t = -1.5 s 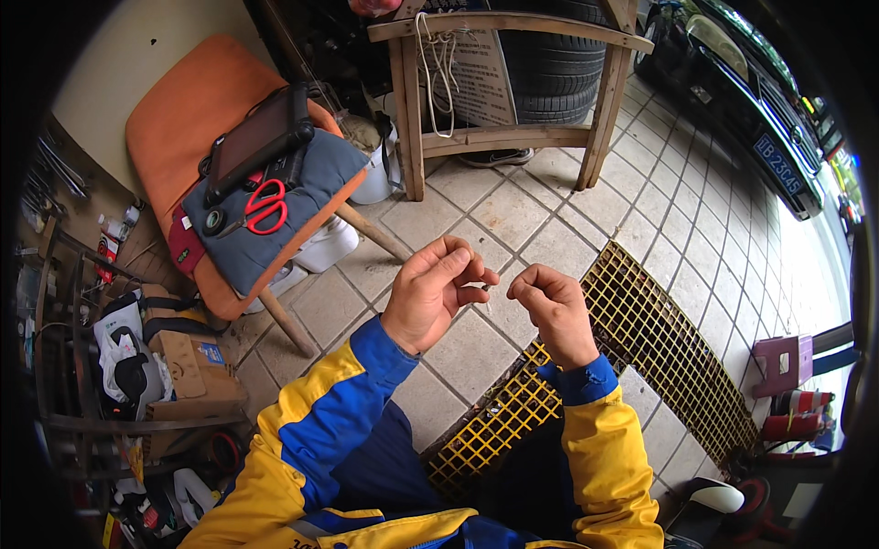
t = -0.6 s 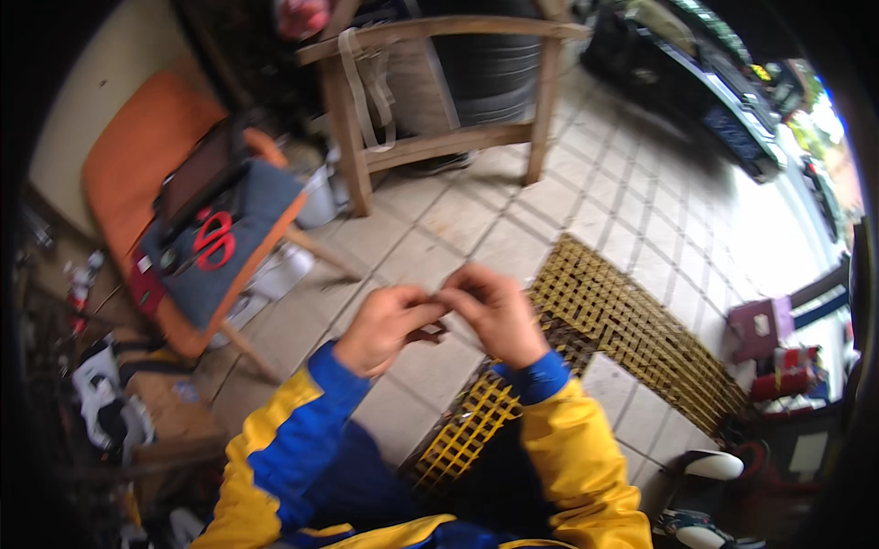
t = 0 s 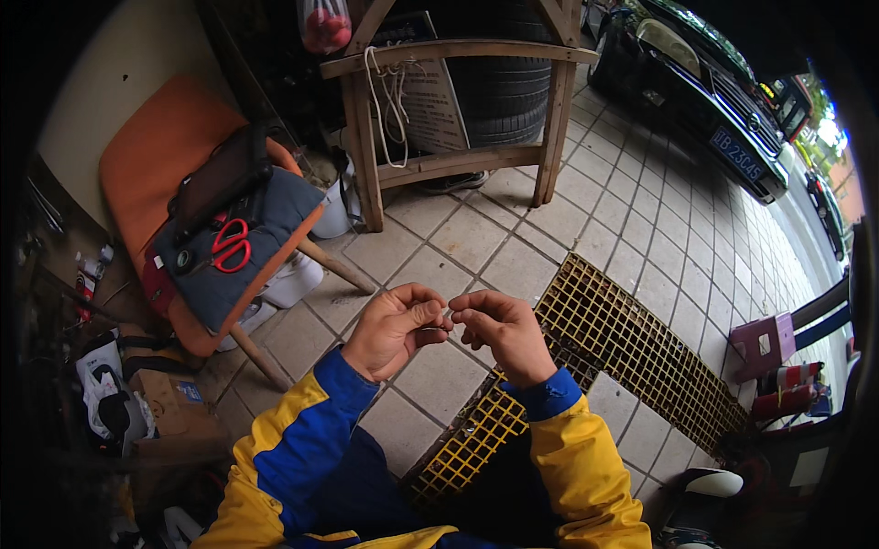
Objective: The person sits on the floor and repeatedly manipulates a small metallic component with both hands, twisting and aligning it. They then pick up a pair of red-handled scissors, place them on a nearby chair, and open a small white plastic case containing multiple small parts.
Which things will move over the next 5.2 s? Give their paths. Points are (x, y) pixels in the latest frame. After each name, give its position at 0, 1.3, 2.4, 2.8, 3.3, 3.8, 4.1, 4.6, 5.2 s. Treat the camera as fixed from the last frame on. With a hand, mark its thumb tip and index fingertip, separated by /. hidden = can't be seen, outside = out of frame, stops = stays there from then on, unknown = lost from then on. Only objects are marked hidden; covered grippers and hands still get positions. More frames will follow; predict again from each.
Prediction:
small metal component with thin line: (448, 313) (451, 330) (437, 332) (415, 344) (386, 337) (397, 334) (406, 329) (423, 327) (433, 336)
left hand: (431, 302)/(437, 303) (442, 313)/(438, 313) (437, 322)/(431, 311) (424, 328)/(418, 314) (391, 317)/(385, 306) (401, 315)/(395, 307) (412, 308)/(405, 300) (427, 306)/(420, 298) (433, 330)/(437, 316)
right hand: (461, 312)/(452, 309) (462, 333)/(465, 333) (434, 333)/(436, 298) (496, 281)/(487, 299) (490, 282)/(489, 275) (414, 304)/(408, 306) (427, 302)/(428, 304) (436, 302)/(439, 308) (445, 309)/(444, 312)

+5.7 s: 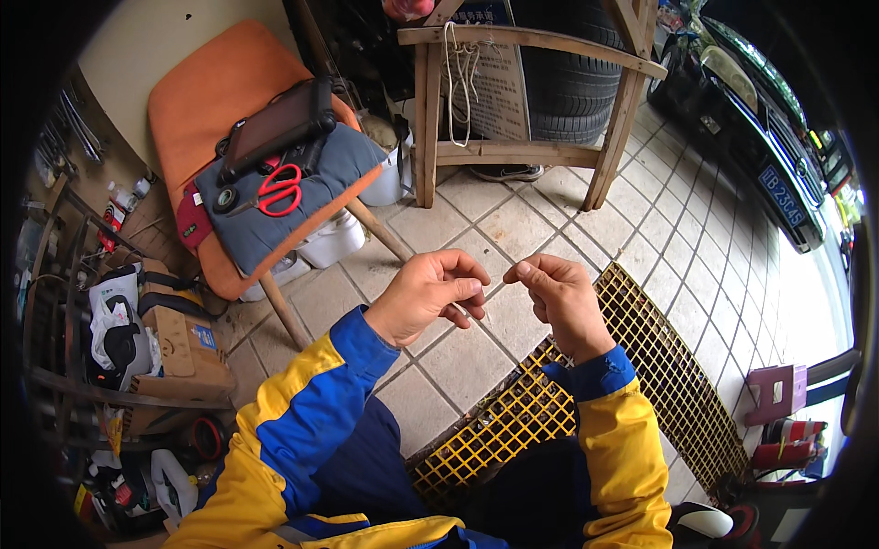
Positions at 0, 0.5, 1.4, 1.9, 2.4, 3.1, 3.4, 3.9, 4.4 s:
small metal component with thin line: (474, 306) (492, 292) (483, 285) (484, 292) (484, 284) (487, 280) (489, 279) (484, 284) (482, 284)
left hand: (480, 283)/(486, 285) (484, 295)/(488, 298) (475, 274)/(479, 285) (479, 294)/(479, 303) (471, 272)/(476, 283) (475, 272)/(481, 279) (487, 283)/(487, 285) (481, 278)/(483, 276) (478, 276)/(483, 265)
right hand: (518, 265)/(508, 278) (510, 273)/(507, 280) (534, 262)/(533, 250) (491, 287)/(485, 280) (492, 283)/(490, 279) (498, 267)/(492, 269) (501, 260)/(492, 259) (491, 270)/(494, 267) (490, 278)/(502, 270)

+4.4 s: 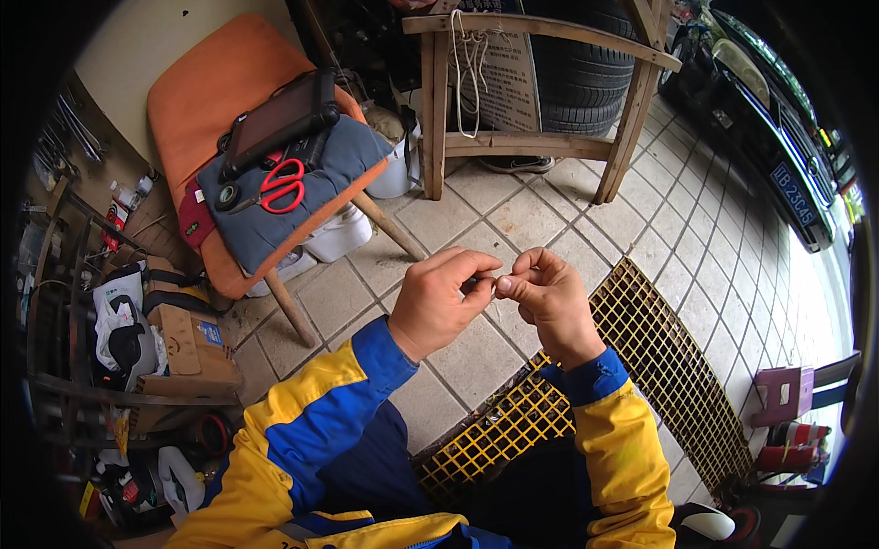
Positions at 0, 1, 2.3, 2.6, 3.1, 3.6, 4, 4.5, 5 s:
left hand: (488, 277)/(494, 266) (481, 283)/(479, 275) (484, 285)/(483, 268) (484, 278)/(488, 270) (489, 290)/(487, 292) (485, 294)/(488, 295) (485, 290)/(486, 282) (487, 279)/(484, 281) (480, 266)/(476, 273)
right hand: (501, 279)/(513, 270) (505, 290)/(506, 286) (504, 276)/(497, 287) (504, 276)/(497, 289) (500, 285)/(504, 285) (503, 291)/(506, 286) (501, 283)/(493, 298) (499, 281)/(491, 290) (505, 275)/(490, 282)

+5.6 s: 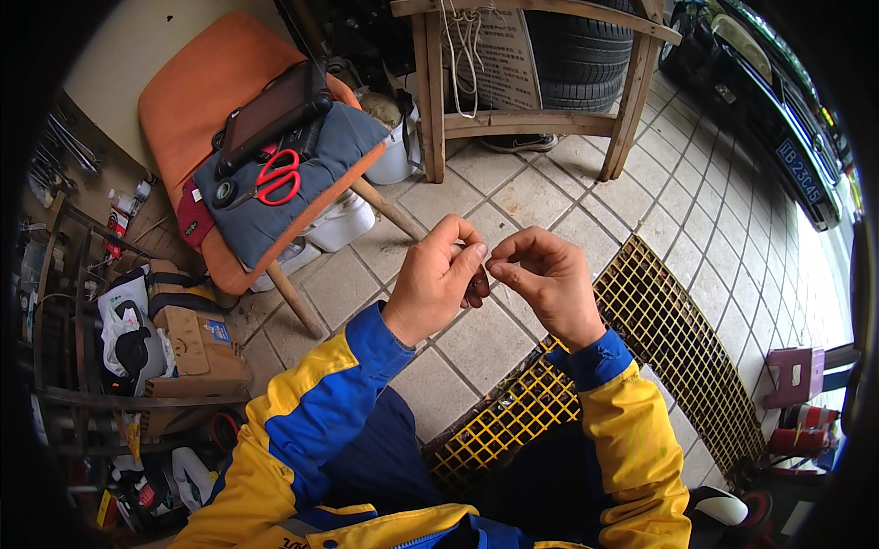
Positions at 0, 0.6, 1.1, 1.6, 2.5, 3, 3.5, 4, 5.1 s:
small metal component with thin line: (481, 272) (487, 268) (494, 267) (495, 280) (496, 273) (480, 269) (492, 247) (493, 272) (503, 271)
left hand: (483, 245)/(481, 252) (490, 264)/(490, 249) (486, 262)/(489, 255) (490, 277)/(495, 275) (494, 268)/(490, 262) (472, 239)/(478, 248) (448, 220)/(456, 232) (472, 241)/(472, 251) (500, 284)/(496, 286)
right hand: (493, 267)/(498, 258) (505, 261)/(517, 255) (502, 265)/(507, 257) (512, 275)/(511, 269) (505, 267)/(497, 276) (521, 253)/(517, 263) (538, 240)/(533, 253) (541, 233)/(543, 255) (531, 238)/(532, 251)

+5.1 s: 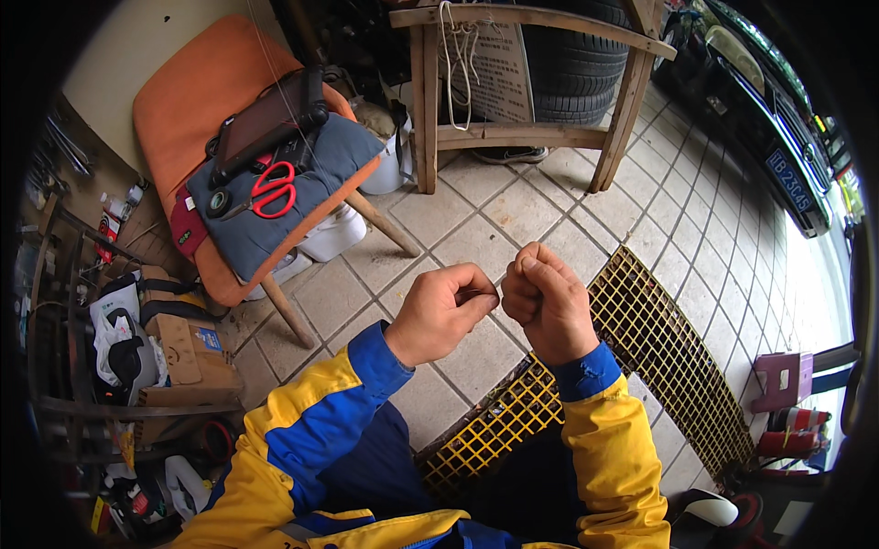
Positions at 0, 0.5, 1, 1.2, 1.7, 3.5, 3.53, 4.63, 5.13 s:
small metal component with thin line: (497, 290) (500, 292) (483, 294) (497, 304) (511, 307) (527, 298) (525, 300) (512, 299) (508, 300)
left hand: (494, 301)/(490, 303) (496, 298)/(495, 301) (471, 304)/(472, 307) (488, 299)/(489, 302) (512, 300)/(513, 296) (518, 297)/(520, 299) (519, 299)/(521, 302) (502, 285)/(507, 286) (504, 292)/(505, 286)
right hand: (525, 258)/(526, 271) (529, 254)/(531, 266) (506, 261)/(506, 274) (526, 254)/(527, 265) (565, 252)/(565, 264) (555, 265)/(548, 279) (552, 266)/(546, 279) (520, 297)/(521, 301) (513, 309)/(518, 301)

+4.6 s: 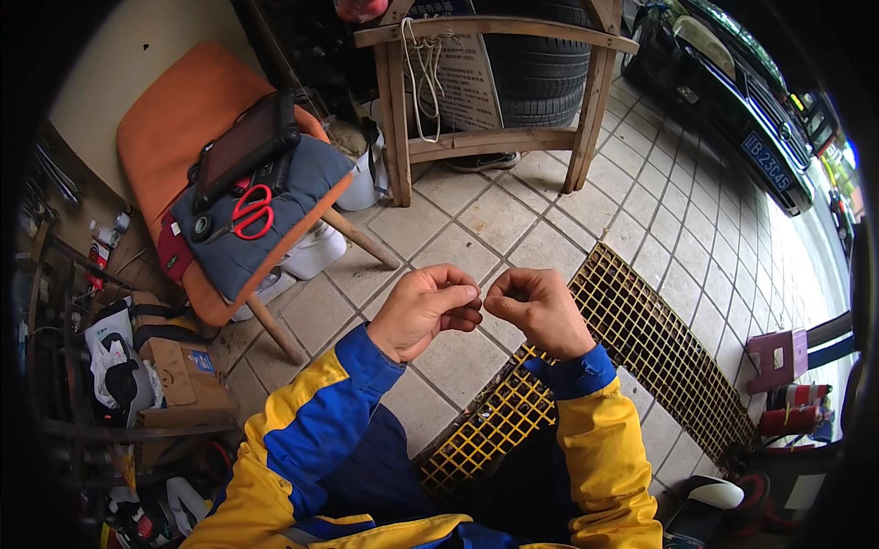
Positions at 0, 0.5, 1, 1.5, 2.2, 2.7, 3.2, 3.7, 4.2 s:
small metal component with thin line: (481, 301) (477, 302) (469, 298) (476, 300) (480, 300) (479, 304) (477, 289) (469, 286) (470, 289)
left hand: (470, 288)/(475, 289) (471, 294)/(473, 288) (464, 283)/(466, 273) (466, 287)/(471, 280) (469, 287)/(475, 282) (469, 290)/(474, 281) (461, 278)/(462, 270) (463, 279)/(468, 266) (458, 280)/(462, 273)
right hand: (489, 299)/(491, 303) (482, 310)/(487, 303) (478, 306)/(479, 295) (483, 289)/(471, 292) (475, 291)/(470, 294) (474, 292)/(468, 294) (480, 284)/(475, 281) stops

